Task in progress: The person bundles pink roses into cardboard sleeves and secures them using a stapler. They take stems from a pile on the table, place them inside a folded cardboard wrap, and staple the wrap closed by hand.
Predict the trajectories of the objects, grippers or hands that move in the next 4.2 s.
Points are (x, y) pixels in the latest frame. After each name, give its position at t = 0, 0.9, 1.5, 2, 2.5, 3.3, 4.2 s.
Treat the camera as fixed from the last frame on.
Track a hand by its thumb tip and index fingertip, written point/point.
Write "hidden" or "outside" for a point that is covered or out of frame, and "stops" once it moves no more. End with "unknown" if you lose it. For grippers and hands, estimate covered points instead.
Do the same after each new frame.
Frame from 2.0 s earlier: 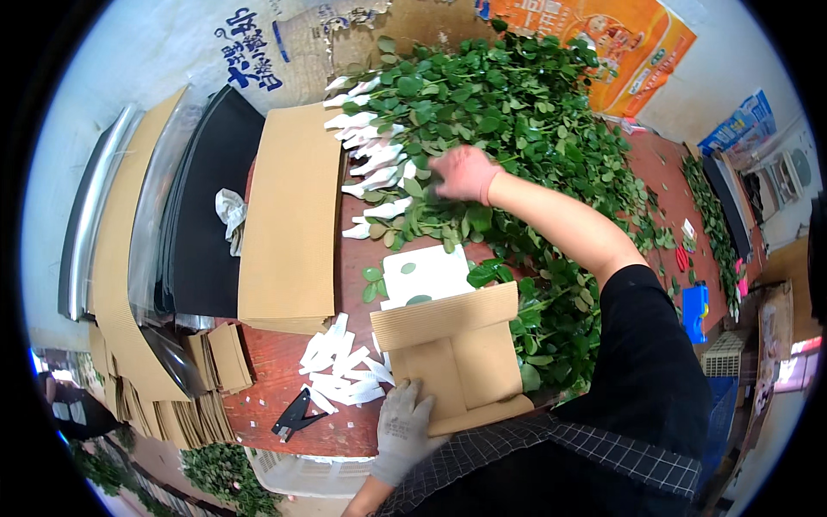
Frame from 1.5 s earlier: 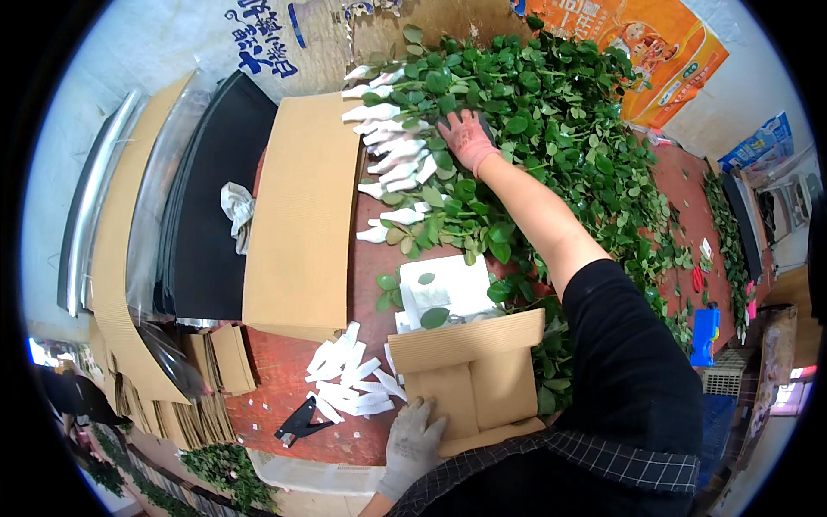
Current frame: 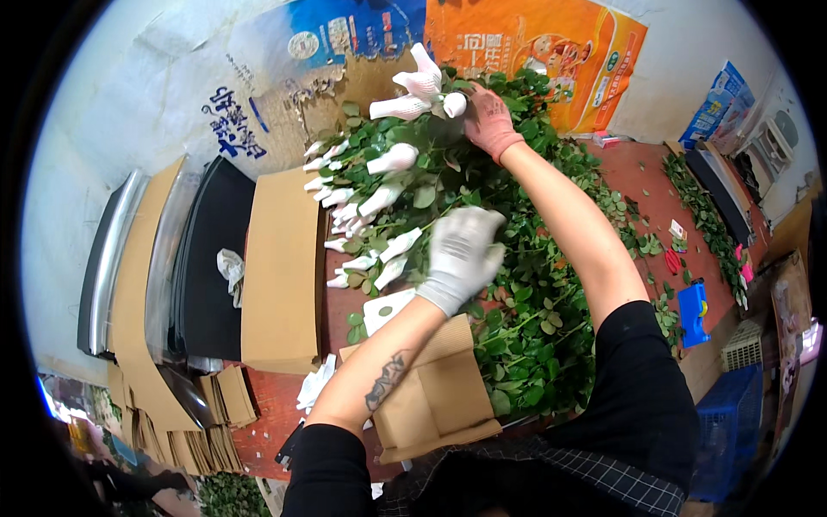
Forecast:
bunch of pink roses: (455, 136) (618, 80) (699, 131) (773, 164) (514, 389) (494, 362) (486, 400)
left hand: (489, 236)/(485, 203) (430, 252)/(408, 214) (421, 248)/(412, 231) (372, 354)/(375, 326) (344, 451)/(343, 427) (385, 425)/(382, 392) (381, 433)/(378, 405)
right hand: (467, 111)/(458, 92) (609, 83)/(618, 67) (699, 126)/(698, 114) unknown

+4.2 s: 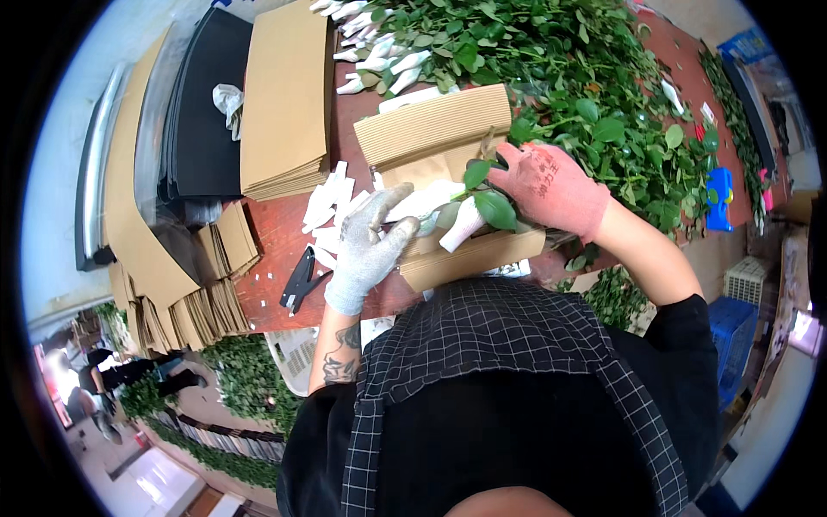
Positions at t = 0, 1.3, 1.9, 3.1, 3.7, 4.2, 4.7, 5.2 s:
bunch of pink roses: (536, 174) (526, 165) (521, 165) (546, 159) (549, 159) (525, 178) (523, 172) (531, 174)
left hand: (411, 220)/(407, 188) (416, 205)/(400, 195) (417, 226)/(426, 199) (446, 203)/(459, 181) (443, 211)/(454, 182) (426, 229)/(424, 207) (446, 232)/(443, 215) (435, 208)/(433, 180)
right hand: (511, 185)/(490, 170) (481, 177)/(466, 151) (502, 209)/(477, 191) (647, 104)/(643, 86) (681, 48)/(682, 27) (481, 186)/(462, 165) (477, 178)/(470, 161) (480, 163)/(466, 140)

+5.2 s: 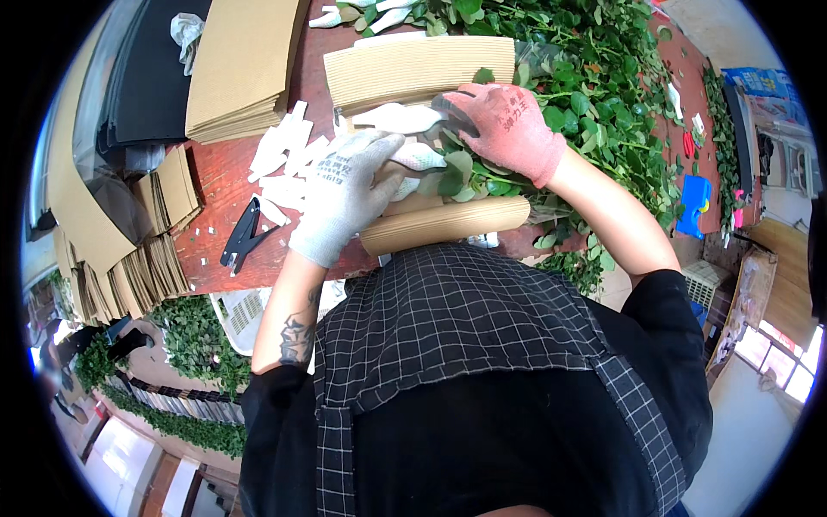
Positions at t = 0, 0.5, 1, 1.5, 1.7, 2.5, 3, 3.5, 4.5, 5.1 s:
bunch of pink roses: (517, 155) (518, 156) (514, 148) (530, 154) (524, 154) (542, 168) (551, 161) (511, 156) (507, 141) (507, 142)
left hand: (398, 173)/(401, 141) (408, 205)/(407, 174) (373, 209)/(374, 196) (365, 212)/(366, 198) (485, 173)/(495, 145) (567, 141)/(558, 129) (557, 100)/(549, 100) (522, 140)/(534, 109) (345, 208)/(342, 208) (414, 239)/(423, 207)
right hand: (459, 130)/(449, 101) (458, 138)/(447, 109) (477, 219)/(480, 177) (612, 208)/(613, 196) (611, 214)/(617, 206) (586, 202)/(584, 193) (597, 193)/(596, 189) (598, 227)/(604, 220) (449, 207)/(428, 186) (444, 193)/(423, 166)

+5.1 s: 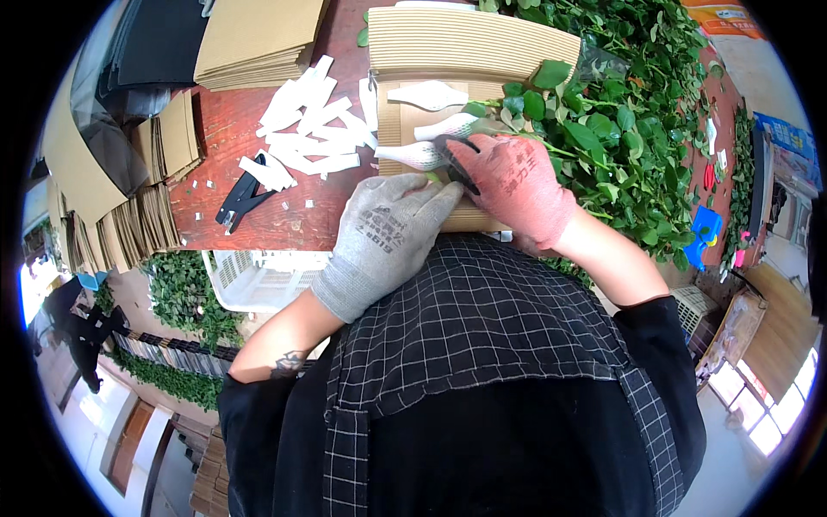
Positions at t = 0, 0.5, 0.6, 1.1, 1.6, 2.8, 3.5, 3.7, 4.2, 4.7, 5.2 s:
bunch of pink roses: (549, 142) (552, 139) (551, 137) (554, 142) (551, 142) (547, 146) (540, 146) (541, 150) (539, 153) (531, 164) (544, 155)
white net bud sleeve: (428, 94) (428, 94) (428, 94) (428, 94) (428, 94) (428, 94) (417, 113) (416, 116) hidden hidden hidden
left hand: (432, 227)/(448, 195) (395, 175)/(401, 150) (390, 173)/(396, 152) (355, 173)/(356, 137) (433, 209)/(432, 173) (436, 228)/(443, 177) (444, 196)/(441, 146) (391, 126)/(393, 110) (314, 130)/(309, 99) (426, 182)/(426, 111) (427, 181)/(427, 111)
right hand: (470, 181)/(453, 149) (475, 180)/(455, 153) (477, 181)/(458, 154) (475, 183)/(459, 154) (489, 145)/(484, 115) (475, 157)/(456, 127) (474, 140)/(457, 109) (474, 139)/(455, 109) (465, 128)/(452, 108) (585, 99)/(576, 79) (588, 106)/(576, 83)

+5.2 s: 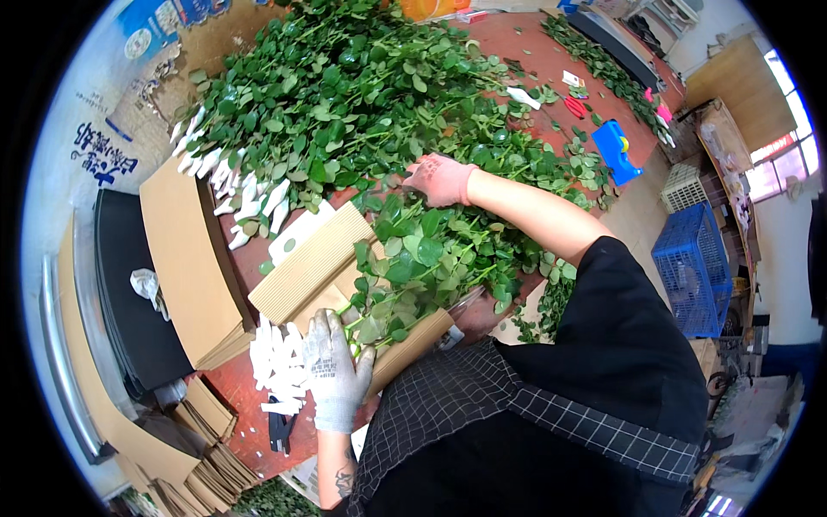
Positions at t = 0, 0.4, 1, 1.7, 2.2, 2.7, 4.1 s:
bunch of pink roses: (420, 271) hidden hidden (414, 275) (405, 285) (408, 280) (418, 267)
single rose with white net sleeve: (465, 116) (460, 104) (456, 72) (479, 103) (472, 140) (467, 136) (426, 42)
right hand: (427, 197)/(408, 190) (430, 198)/(421, 187) (413, 189)/(409, 183) (433, 203)/(432, 197) (467, 203)/(451, 189) (461, 196)/(451, 188) (447, 20)/(424, 18)

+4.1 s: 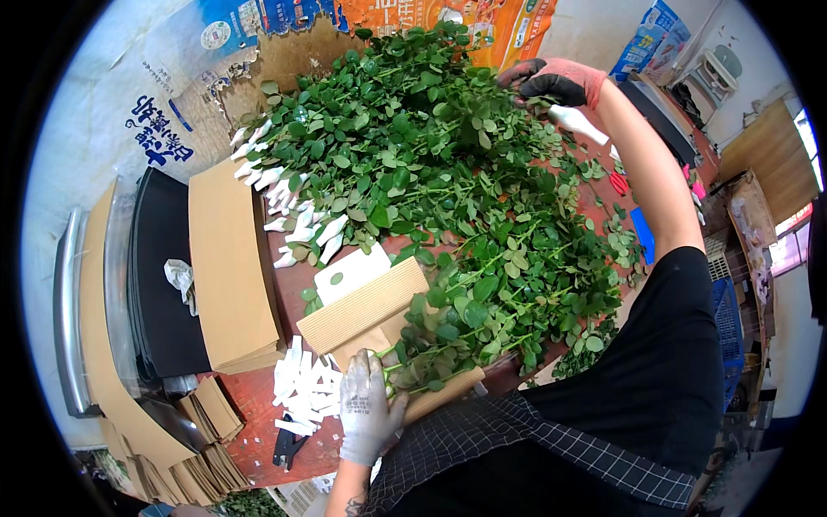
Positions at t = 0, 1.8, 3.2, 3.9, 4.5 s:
bunch of pink roses: (459, 323) (457, 331) (450, 331) (457, 342) (460, 334)
single rose with white net sleeve: (498, 110) (382, 80) (457, 70) (366, 115) (358, 94)
left hand: (402, 397)/(372, 358) (410, 397)/(374, 357) (402, 396)/(368, 354) (408, 397)/(373, 355) (335, 274)/(313, 237)
right hand: (521, 93)/(500, 86) (388, 70)/(383, 55) (444, 28)/(435, 8) (359, 130)/(351, 117) (403, 201)/(397, 197)

